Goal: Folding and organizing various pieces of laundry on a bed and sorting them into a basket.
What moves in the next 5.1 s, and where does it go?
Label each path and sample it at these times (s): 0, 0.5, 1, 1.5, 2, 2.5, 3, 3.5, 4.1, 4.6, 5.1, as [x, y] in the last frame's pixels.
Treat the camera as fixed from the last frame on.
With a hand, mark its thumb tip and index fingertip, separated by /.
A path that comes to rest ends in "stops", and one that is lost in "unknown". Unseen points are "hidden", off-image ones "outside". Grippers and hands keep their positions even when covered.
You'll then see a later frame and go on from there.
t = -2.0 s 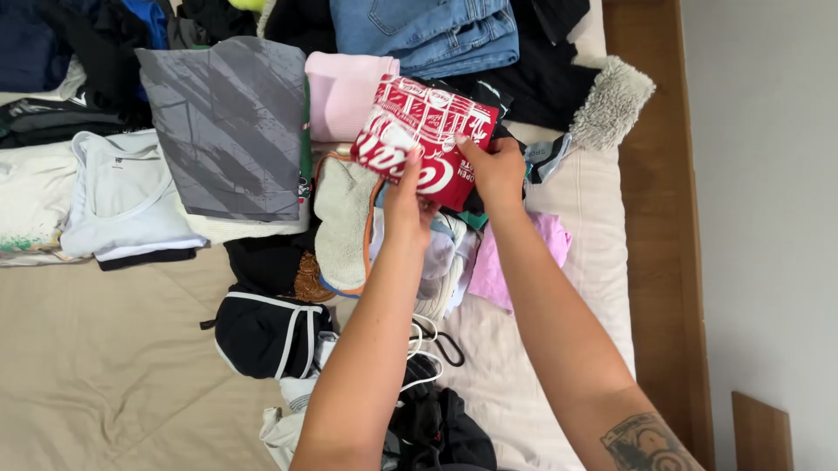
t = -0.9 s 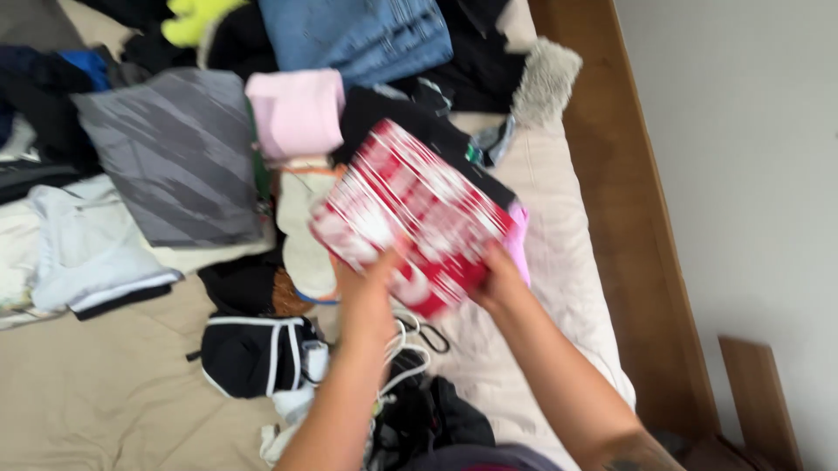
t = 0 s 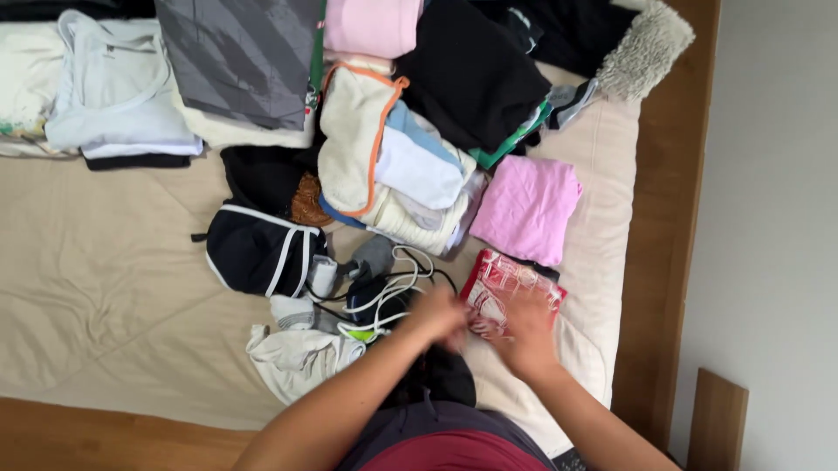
red Coca-Cola shirt: [513, 290] [511, 313] stops
cream cloth with orange trim: [356, 137] [307, 133] [223, 306] [478, 295] [332, 273] [313, 279] [300, 285] [300, 285] [300, 285] [300, 285] [265, 265]
bunch of white, light blue and grey socks: [419, 160] [419, 160] [434, 111] [536, 266] [400, 130] stops
cream knit top with black trim: [419, 216] [419, 216] [419, 216] [419, 216] [419, 216] [411, 192] [472, 204] [507, 300] [511, 275] stops
white towel with grey stripes: hidden hidden [396, 226] [396, 226] [396, 226] [396, 226] [410, 233] [425, 205] [359, 314] [96, 397] [189, 315]
left hand: [472, 308]/[465, 312] [267, 150]/[267, 150] [153, 271]/[168, 285] [471, 278]/[491, 284] [297, 262]/[290, 262] [391, 244]/[395, 243] [404, 221]/[404, 236] [419, 210]/[419, 223] [327, 331]/[337, 292] [60, 422]/[67, 390] [159, 350]/[145, 359]
right hand: [489, 327]/[499, 291] [440, 256]/[458, 223] [451, 141]/[461, 121] [513, 324]/[502, 282] [421, 177]/[394, 134] [424, 228]/[425, 171] [517, 229]/[506, 174] [481, 373]/[480, 317] [453, 285]/[462, 256] [117, 393]/[122, 378] [241, 265]/[244, 257]

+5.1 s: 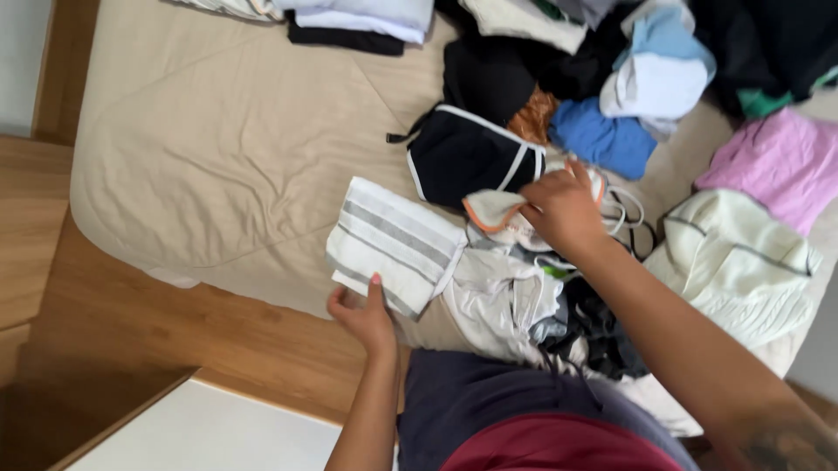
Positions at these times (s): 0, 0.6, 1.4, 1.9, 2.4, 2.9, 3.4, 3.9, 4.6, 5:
cream cloth with orange trim: [517, 209] [396, 249] [368, 247] [388, 243] [403, 237] [422, 230] stops
bunch of white, light blue and grey socks: [657, 76] [657, 76] [657, 76] [657, 76] [657, 76] [657, 76] [811, 122] [714, 77] outside [701, 133]
white towel with grey stripes: [395, 245] [399, 197] stops
left hand: [376, 277]/[351, 283] [328, 223]/[326, 216] [289, 223]/[299, 219] [319, 243]/[327, 240] [414, 261]/[410, 220] [535, 271]/[537, 240] [687, 83]/[668, 41] [733, 49]/[729, 40] [594, 148]/[585, 143] [525, 228]/[524, 210]
right hand: [526, 209]/[528, 200] [502, 215]/[489, 199] [475, 285]/[472, 265] [451, 305]/[451, 299] [409, 292]/[416, 240] [641, 117]/[706, 57] outside [707, 94]/[762, 50] outside [702, 114]/[790, 73]

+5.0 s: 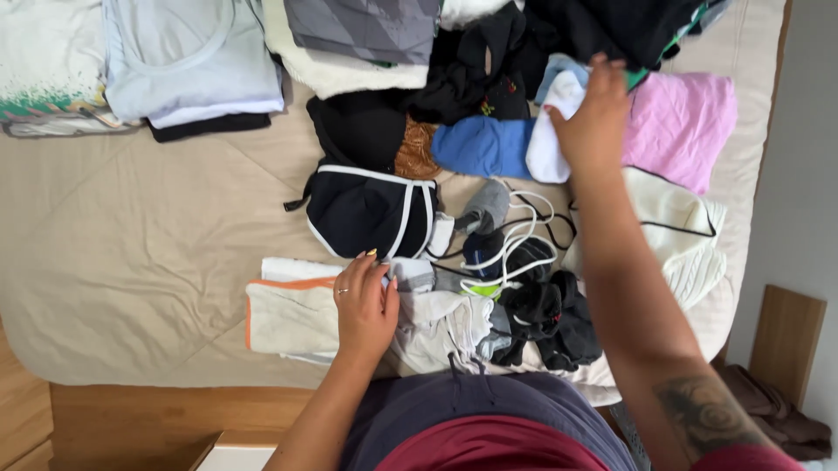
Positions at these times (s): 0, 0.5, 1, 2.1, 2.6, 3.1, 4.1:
bunch of white, light blue and grey socks: [555, 124] [566, 100] [596, 125] stops
white and green Snoopy Christmas shirt: hidden hidden hidden hidden hidden outside [512, 381]
left hand: [394, 280]/[386, 264] [501, 178]/[516, 153] [477, 170]/[514, 154] outside [519, 385]/[532, 352] outside [470, 430]/[469, 411]
right hand: [546, 110]/[606, 56] [569, 133]/[597, 90] [576, 61]/outside [632, 137]/[681, 84] [634, 400]/[653, 387] outside [492, 391]/[491, 390]

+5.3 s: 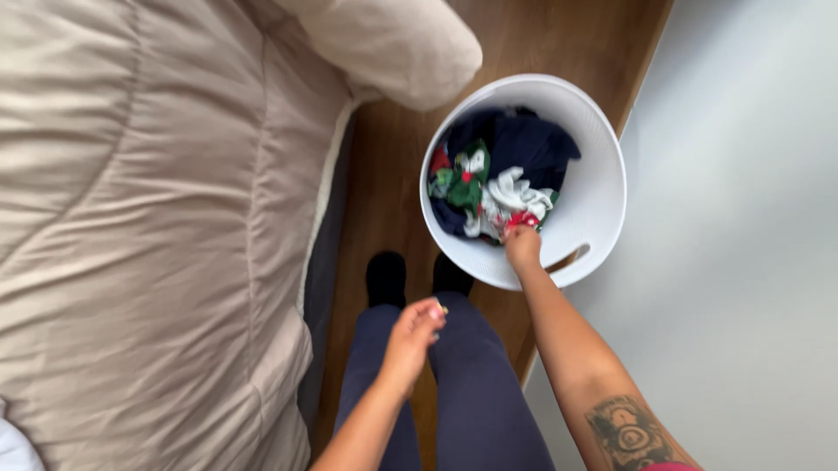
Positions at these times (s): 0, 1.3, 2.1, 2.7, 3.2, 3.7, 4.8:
white and green Snoopy Christmas shirt: [498, 203] outside outside outside outside outside outside
left hand: [433, 306]/[438, 299] outside unknown

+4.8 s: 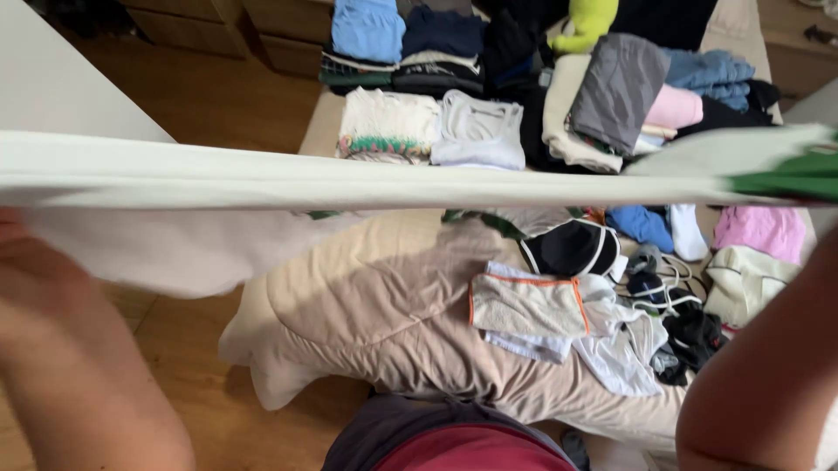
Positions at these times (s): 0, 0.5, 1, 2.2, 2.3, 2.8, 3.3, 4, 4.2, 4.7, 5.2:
white and green Snoopy Christmas shirt: [406, 190] [390, 231] [398, 238] [390, 253] [391, 226] [399, 186] [413, 279] [395, 272] [387, 271] [402, 256] [403, 279]
left hand: [8, 205]/[32, 185] [142, 66]/[147, 43] [233, 217]/[246, 209] [274, 198]/[273, 189] [258, 176]/[256, 167] [200, 200]/[217, 196] [323, 267]/[332, 258] [463, 255]/[466, 245] [451, 256]/[457, 256] [457, 196]/[460, 190] [465, 221]/[459, 217]

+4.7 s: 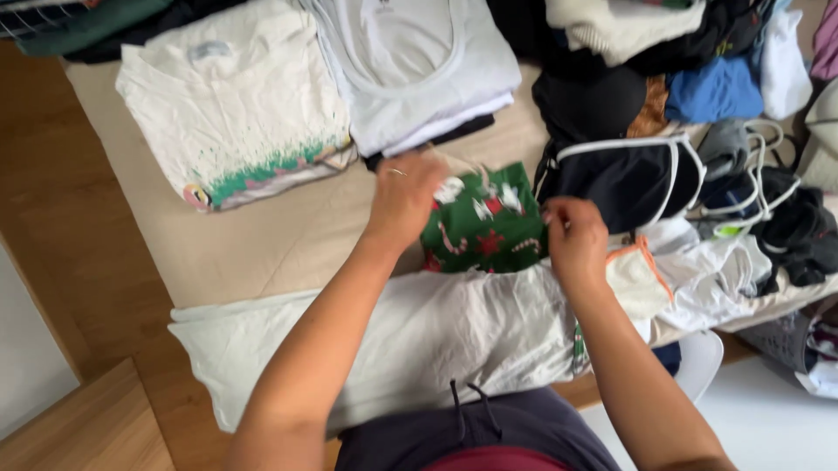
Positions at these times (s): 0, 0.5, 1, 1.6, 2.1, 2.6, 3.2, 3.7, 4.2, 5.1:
white and green Snoopy Christmas shirt: [406, 343] [415, 348] [405, 344] [406, 363] [391, 398] [395, 384] [396, 391] [463, 372] [519, 385] [449, 376]
left hand: [445, 201]/[447, 190] [464, 211]/[448, 195] [486, 379]/[512, 366] [288, 333]/[287, 312] [231, 422]/[228, 418] [219, 435]/[217, 426] [230, 412]/[214, 413] [362, 401]/[325, 392] [483, 428]/[473, 393] [421, 393]/[427, 346]
right hand: [541, 229]/[541, 217] [565, 294]/[570, 290] [607, 319]/[605, 313] [519, 360]/[498, 322] [564, 370]/[545, 350] [548, 362]/[539, 339] [487, 397]/[489, 355] [472, 445]/[471, 419] [511, 439]/[530, 415] [472, 406]/[452, 386]

